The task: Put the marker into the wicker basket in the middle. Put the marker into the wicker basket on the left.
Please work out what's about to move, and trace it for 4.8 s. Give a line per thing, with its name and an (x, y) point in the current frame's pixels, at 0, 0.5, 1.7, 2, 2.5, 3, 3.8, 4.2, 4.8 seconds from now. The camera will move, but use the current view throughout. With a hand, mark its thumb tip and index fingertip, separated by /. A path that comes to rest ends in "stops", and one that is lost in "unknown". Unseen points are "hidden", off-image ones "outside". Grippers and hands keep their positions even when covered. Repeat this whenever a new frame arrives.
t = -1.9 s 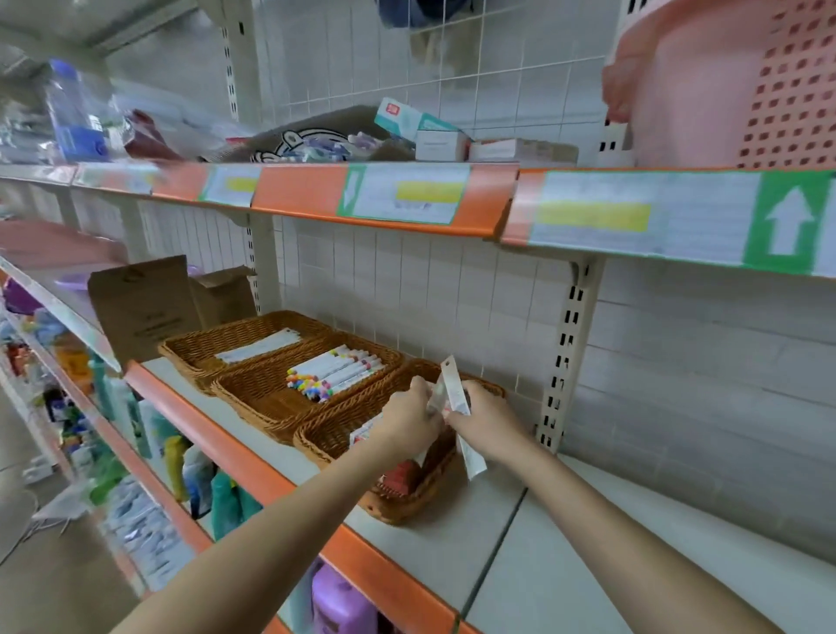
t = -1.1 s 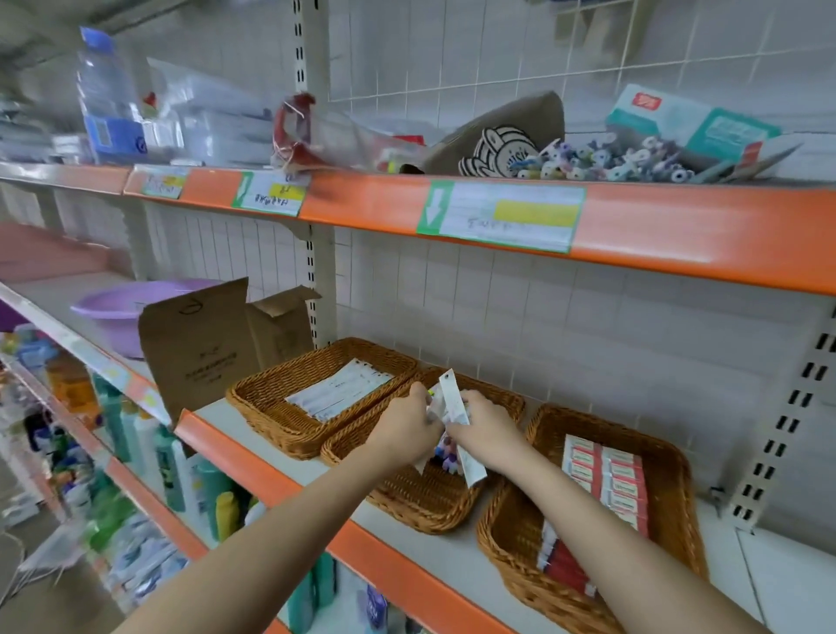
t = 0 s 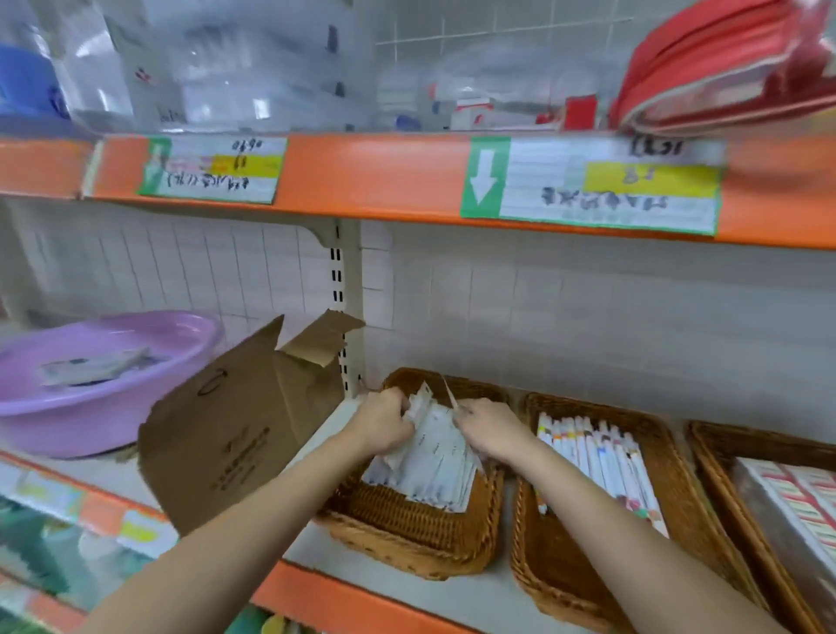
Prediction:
white packaged marker: (410, 424) (397, 440) hidden hidden hidden hidden hidden hidden hidden
white packaged marker: (462, 422) (451, 448) hidden hidden hidden hidden hidden hidden hidden
left hand: (405, 419)/(403, 414) (392, 428)/(393, 427) (468, 462)/(465, 424) (570, 522)/(551, 465) outside outside unknown
right hand: (454, 414)/(452, 430) (465, 447)/(458, 454) (456, 476)/(481, 432) (564, 542)/(586, 488) outside outside unknown

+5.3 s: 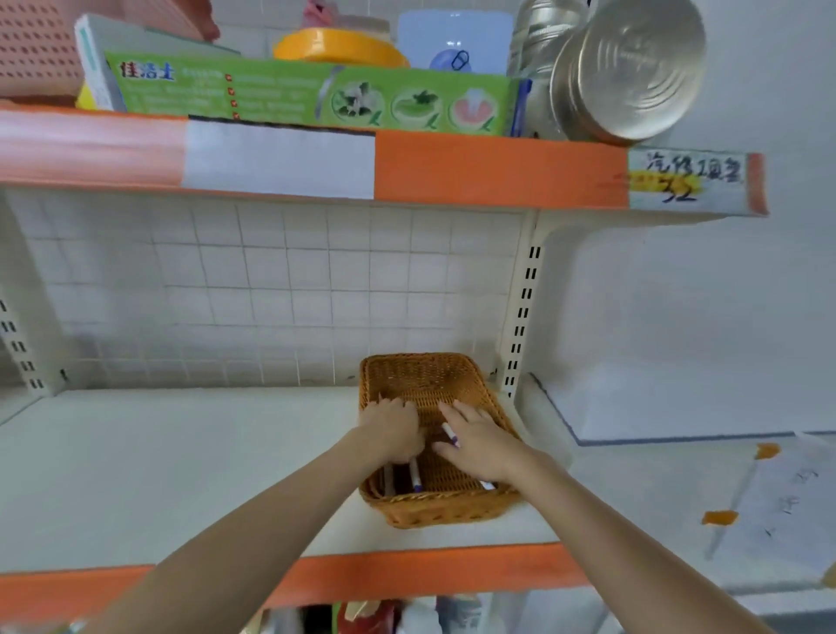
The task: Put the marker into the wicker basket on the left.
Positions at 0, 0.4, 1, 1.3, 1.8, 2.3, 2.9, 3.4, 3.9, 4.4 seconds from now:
white marker with blue cap: (413, 468) (408, 448) (422, 416) (360, 418) (27, 491) outside outside outside outside outside
white marker with blue cap: (466, 455) (459, 447) (453, 428) (400, 420) (131, 492) outside outside outside outside outside
left hand: (425, 422)/(405, 408) (428, 446)/(404, 416) (424, 407)/(413, 410) (363, 399)/(351, 411) (48, 471)/(32, 488) outside outside outside outside outside
right hand: (432, 441)/(440, 396) (462, 456)/(450, 430) (442, 421)/(440, 411) (384, 408)/(388, 412) (106, 480)/(124, 467) outside outside outside outside outside

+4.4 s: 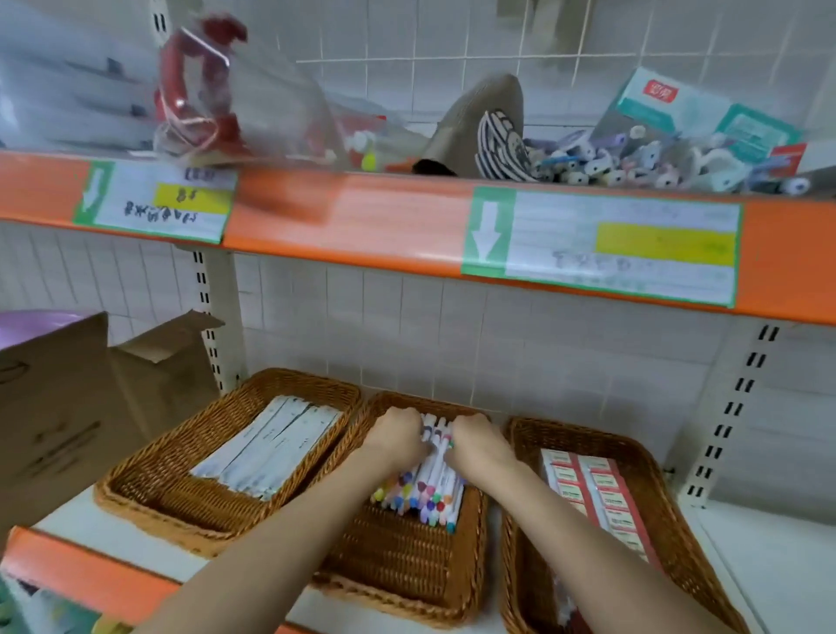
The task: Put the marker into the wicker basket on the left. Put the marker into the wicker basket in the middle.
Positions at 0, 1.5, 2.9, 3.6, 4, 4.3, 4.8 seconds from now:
left hand: (432, 440)/(416, 429) outside/(767, 619) outside outside outside outside outside
right hand: (459, 444)/(457, 442) outside outside outside outside outside outside

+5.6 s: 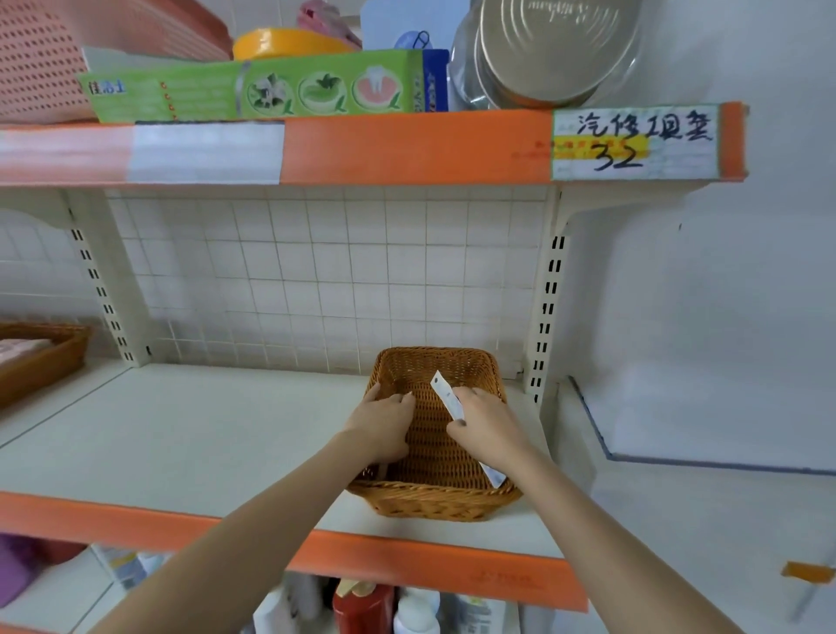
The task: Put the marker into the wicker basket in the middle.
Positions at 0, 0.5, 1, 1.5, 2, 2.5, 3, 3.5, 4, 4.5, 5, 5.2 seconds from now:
white packaged marker: (391, 442) (401, 410) (296, 413) (48, 451) outside outside outside outside outside outside outside outside
white packaged marker: (468, 429) (468, 422) (382, 405) (135, 451) (78, 390) outside outside outside outside outside outside outside
left hand: (400, 436)/(409, 390) (408, 400)/(414, 374) (310, 392)/(318, 368) (64, 438)/(87, 422) outside/(22, 357) outside outside outside outside outside outside outside
right hand: (454, 414)/(450, 390) (453, 410)/(450, 384) (365, 391)/(366, 366) (113, 442)/(133, 410) (60, 384)/(72, 366) outside outside outside outside outside outside outside

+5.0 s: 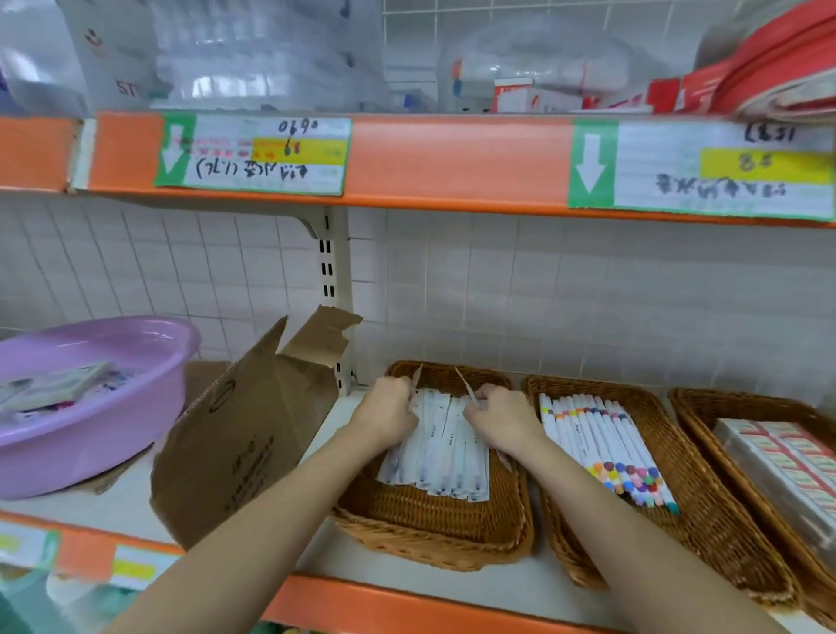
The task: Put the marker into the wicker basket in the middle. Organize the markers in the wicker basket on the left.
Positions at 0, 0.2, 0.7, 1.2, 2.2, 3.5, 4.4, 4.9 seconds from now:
white packaged marker: (408, 412) (409, 418) (413, 435) (410, 439) hidden hidden hidden hidden
white packaged marker: (482, 416) (484, 422) (469, 424) (469, 442) hidden hidden hidden hidden
left hand: (403, 411)/(407, 402) (409, 412)/(409, 406) (408, 414)/(413, 415) (397, 415)/(413, 416) (435, 477)/(430, 433) (443, 491)/(446, 445) (422, 488)/(416, 444) (412, 489)/(424, 430)
right hand: (469, 402)/(471, 399) (475, 412)/(477, 421) (453, 420)/(463, 412) (457, 428)/(465, 390) (467, 461)/(456, 434) (444, 484)/(445, 449) (461, 494)/(452, 447) (474, 495)/(458, 440)

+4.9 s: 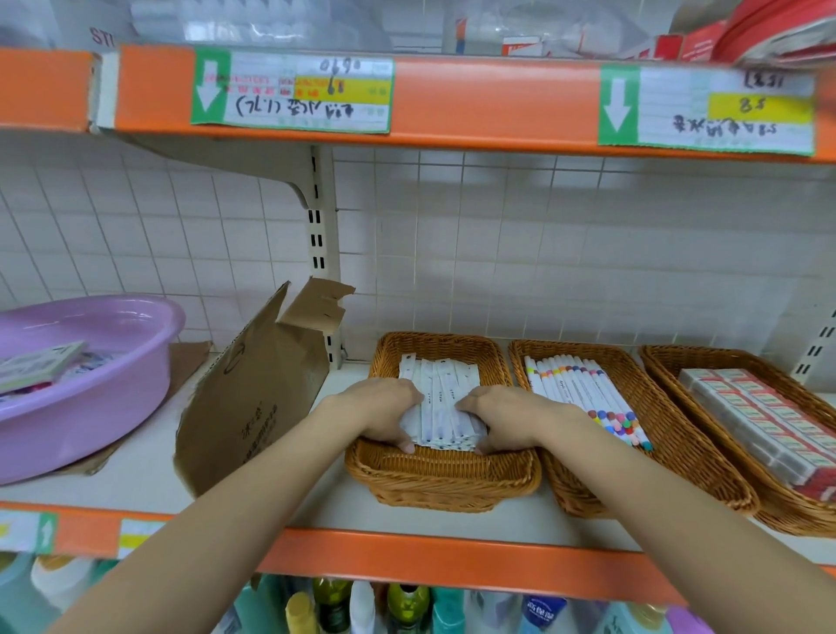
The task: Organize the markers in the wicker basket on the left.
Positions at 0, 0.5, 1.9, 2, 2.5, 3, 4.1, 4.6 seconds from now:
left hand: (415, 448)/(420, 395) (405, 440)/(411, 403) (397, 422)/(422, 408) (408, 426)/(415, 412) (435, 443)/(443, 399) (445, 439)/(455, 404) (427, 442)/(412, 411) (420, 448)/(400, 419)
right hand: (473, 449)/(454, 402) (456, 442)/(443, 401) (477, 436)/(458, 412) (481, 430)/(463, 414) (470, 438)/(456, 411) (465, 437)/(451, 416) (446, 441)/(442, 401) (455, 442)/(451, 408)

